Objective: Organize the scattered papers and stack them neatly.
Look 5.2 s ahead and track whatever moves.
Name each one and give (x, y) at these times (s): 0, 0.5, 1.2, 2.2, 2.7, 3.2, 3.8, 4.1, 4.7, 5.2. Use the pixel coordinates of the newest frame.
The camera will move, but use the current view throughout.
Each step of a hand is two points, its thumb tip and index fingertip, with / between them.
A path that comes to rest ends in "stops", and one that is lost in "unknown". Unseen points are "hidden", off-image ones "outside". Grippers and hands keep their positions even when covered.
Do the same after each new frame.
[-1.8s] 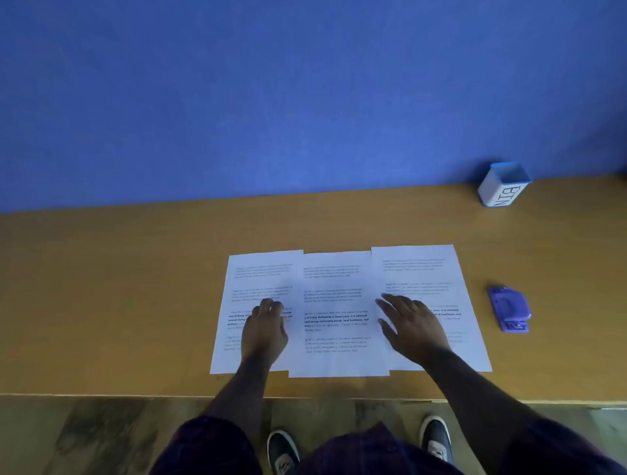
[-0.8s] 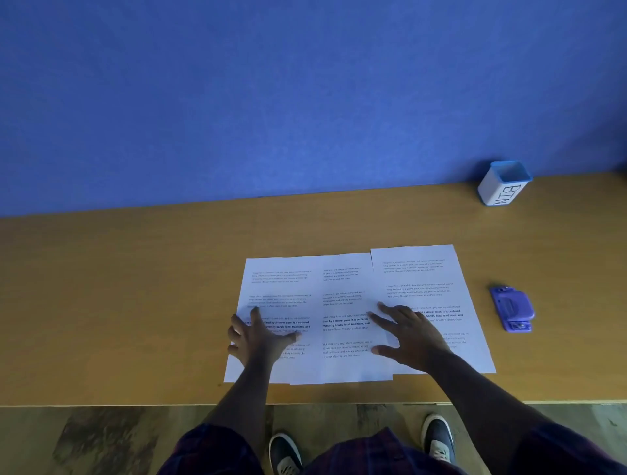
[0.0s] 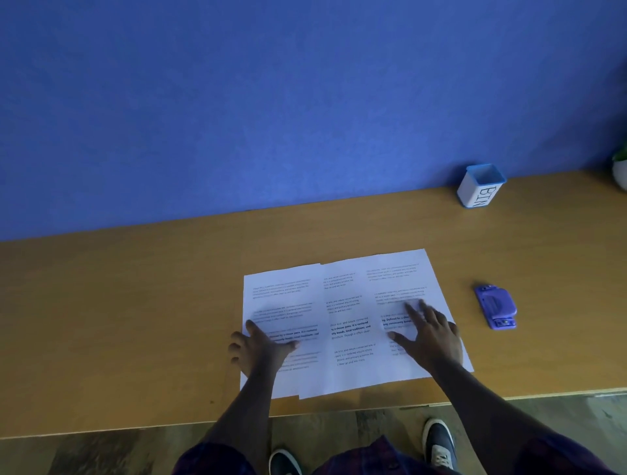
printed white paper sheets: (345, 324) (352, 321) (350, 322) (351, 326) (349, 327) (350, 325) (352, 324) (354, 325) (347, 323) (345, 303)
left hand: (300, 342)/(252, 325) (307, 345)/(275, 325) (322, 348)/(288, 322) (329, 355)/(308, 318) (331, 358)/(309, 317) (331, 358)/(309, 316) (331, 355)/(309, 315) (333, 354)/(308, 314) (331, 347)/(309, 319) (322, 306)/(287, 290)
right hand: (390, 330)/(409, 300) (405, 325)/(438, 309) (396, 323)/(418, 311) (382, 329)/(401, 300) (374, 320)/(399, 298) (375, 311)/(394, 309) (378, 304)/(397, 303) (387, 310)/(395, 314) (377, 327)/(374, 317) (382, 313)/(379, 299)

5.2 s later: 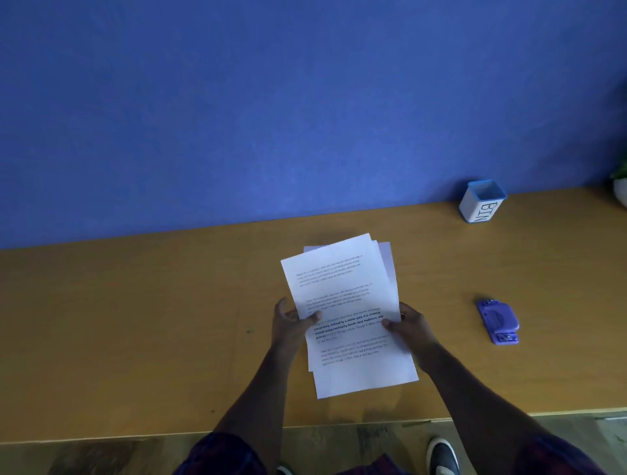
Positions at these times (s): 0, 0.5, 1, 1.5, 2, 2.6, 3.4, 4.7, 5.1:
printed white paper sheets: (347, 314) (347, 301) (353, 273) (348, 292) (347, 298) (346, 287) (355, 298) (356, 273) (356, 289)
left hand: (324, 317)/(290, 301) (331, 294)/(323, 280) (329, 284)/(324, 263) (336, 304)/(329, 288) (331, 299)/(326, 292) (302, 291)/(298, 286) (306, 311)/(304, 302) (317, 294)/(315, 288) (334, 304)/(330, 294)
right hand: (383, 325)/(381, 312) (377, 298)/(378, 295) (375, 291)/(375, 268) (373, 299)/(371, 286) (379, 311)/(388, 286) (389, 305)/(385, 296) (397, 306)/(397, 295) (387, 285)/(382, 275) (384, 305)/(379, 292)

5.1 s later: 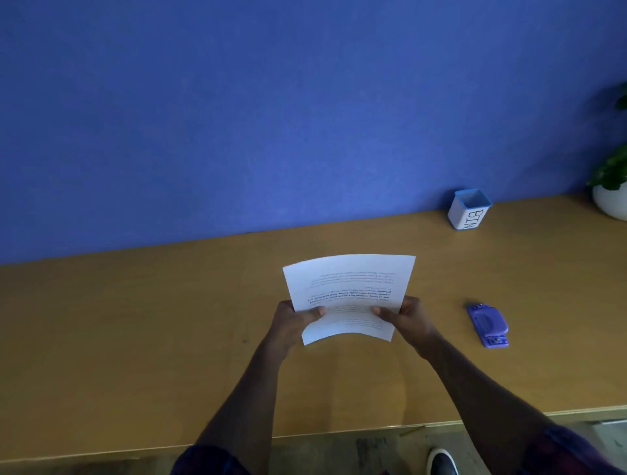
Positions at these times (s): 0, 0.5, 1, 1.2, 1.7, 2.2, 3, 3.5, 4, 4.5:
printed white paper sheets: (349, 296) (340, 294) (331, 275) (343, 284) (346, 306) (332, 309) (345, 326) (351, 341) stops
left hand: (327, 311)/(323, 301) (316, 307)/(317, 299) (306, 295)/(308, 284) (278, 291)/(288, 290) (304, 312)/(302, 305) (304, 309)/(299, 307) (298, 343)/(300, 348) (310, 360)/(310, 357) (308, 360)/(307, 355) (316, 366)/(309, 338)
right hand: (376, 310)/(371, 298) (376, 304)/(383, 287) (377, 292)/(375, 277) (392, 289)/(392, 278) (389, 305)/(389, 299) (392, 300)/(407, 282) (380, 323)/(376, 323) (393, 341)/(395, 324) (397, 349)/(392, 337) (391, 348)/(391, 327)

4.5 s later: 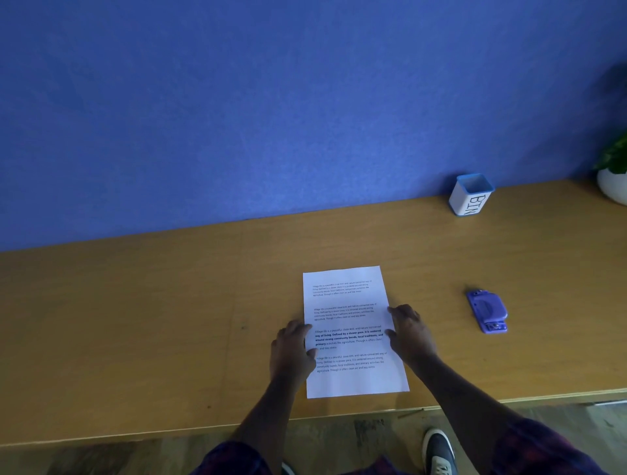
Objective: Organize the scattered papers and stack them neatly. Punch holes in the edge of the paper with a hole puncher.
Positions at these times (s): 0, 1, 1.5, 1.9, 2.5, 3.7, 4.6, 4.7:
purple hole puncher: (488, 311) (488, 311) (488, 311) (488, 311) (487, 310) (422, 315) (414, 315) (414, 315)
left hand: (315, 352)/(308, 324) (333, 331)/(332, 316) (408, 312)/(408, 301) (452, 318)/(452, 282) (472, 327)/(470, 284) (421, 332)/(418, 295) (346, 328)/(313, 316) (346, 335)/(312, 323)
right hand: (389, 334)/(390, 313) (400, 336)/(393, 315) (467, 334)/(465, 331) (494, 325)/(513, 318) (493, 316)/(498, 314) (429, 320)/(431, 325) (424, 320)/(425, 324) (423, 320)/(426, 324)

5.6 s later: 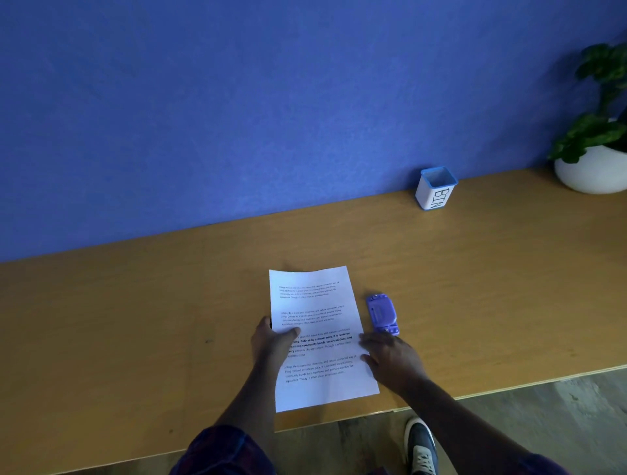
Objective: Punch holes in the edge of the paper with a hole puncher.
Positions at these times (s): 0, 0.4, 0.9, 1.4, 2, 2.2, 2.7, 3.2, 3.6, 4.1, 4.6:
printed white paper sheets: (317, 334) (319, 334) (319, 328) (320, 329) (317, 326) (317, 325) (320, 328) (327, 329) stops
left hand: (299, 332)/(284, 326) (296, 335)/(291, 326) (297, 330)/(292, 320) (298, 331)/(293, 320) (295, 329)/(290, 321) (296, 328)/(290, 320) (299, 330)/(294, 321) (305, 332)/(300, 322) stops
right hand: (366, 366)/(363, 349) (395, 312)/(396, 302) (390, 313)/(385, 317) (385, 313)/(381, 312) (384, 313)/(382, 310) (384, 312)/(382, 310) (383, 313)/(382, 312) (381, 315)/(381, 315) (379, 317)/(379, 318) (378, 321)/(384, 327) (373, 319)/(388, 316)

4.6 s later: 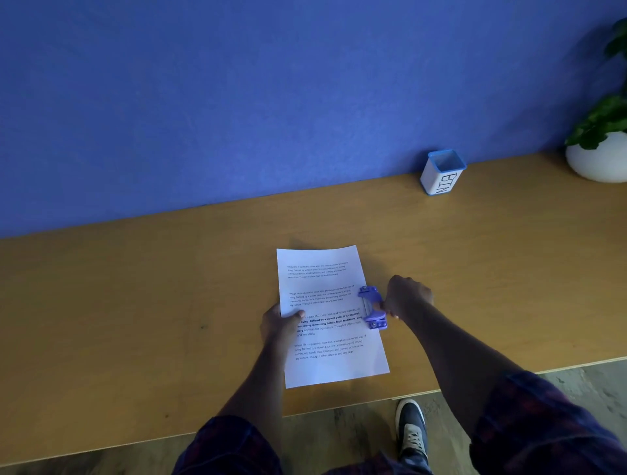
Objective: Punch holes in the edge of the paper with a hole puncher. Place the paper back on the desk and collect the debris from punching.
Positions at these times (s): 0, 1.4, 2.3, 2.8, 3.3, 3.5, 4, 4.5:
printed white paper sheets: (328, 312) (328, 312) (328, 313) (328, 313) (327, 314) (321, 309) (318, 263) (310, 269)
purple hole puncher: (374, 308) (374, 306) (442, 296) stops
left hand: (303, 312)/(298, 305) (301, 310)/(295, 303) (301, 311)/(296, 304) (302, 311)/(295, 303) (303, 311)/(299, 304) (299, 311)/(295, 303) (293, 271)/(288, 265) (288, 279)/(283, 268)
right hand: (374, 307)/(390, 304) (379, 308)/(377, 312) (456, 290)/(449, 288) (455, 292)/(453, 289) (453, 290)/(450, 286) (453, 289)/(454, 284) (357, 261)/(355, 259) (354, 301)/(355, 303)

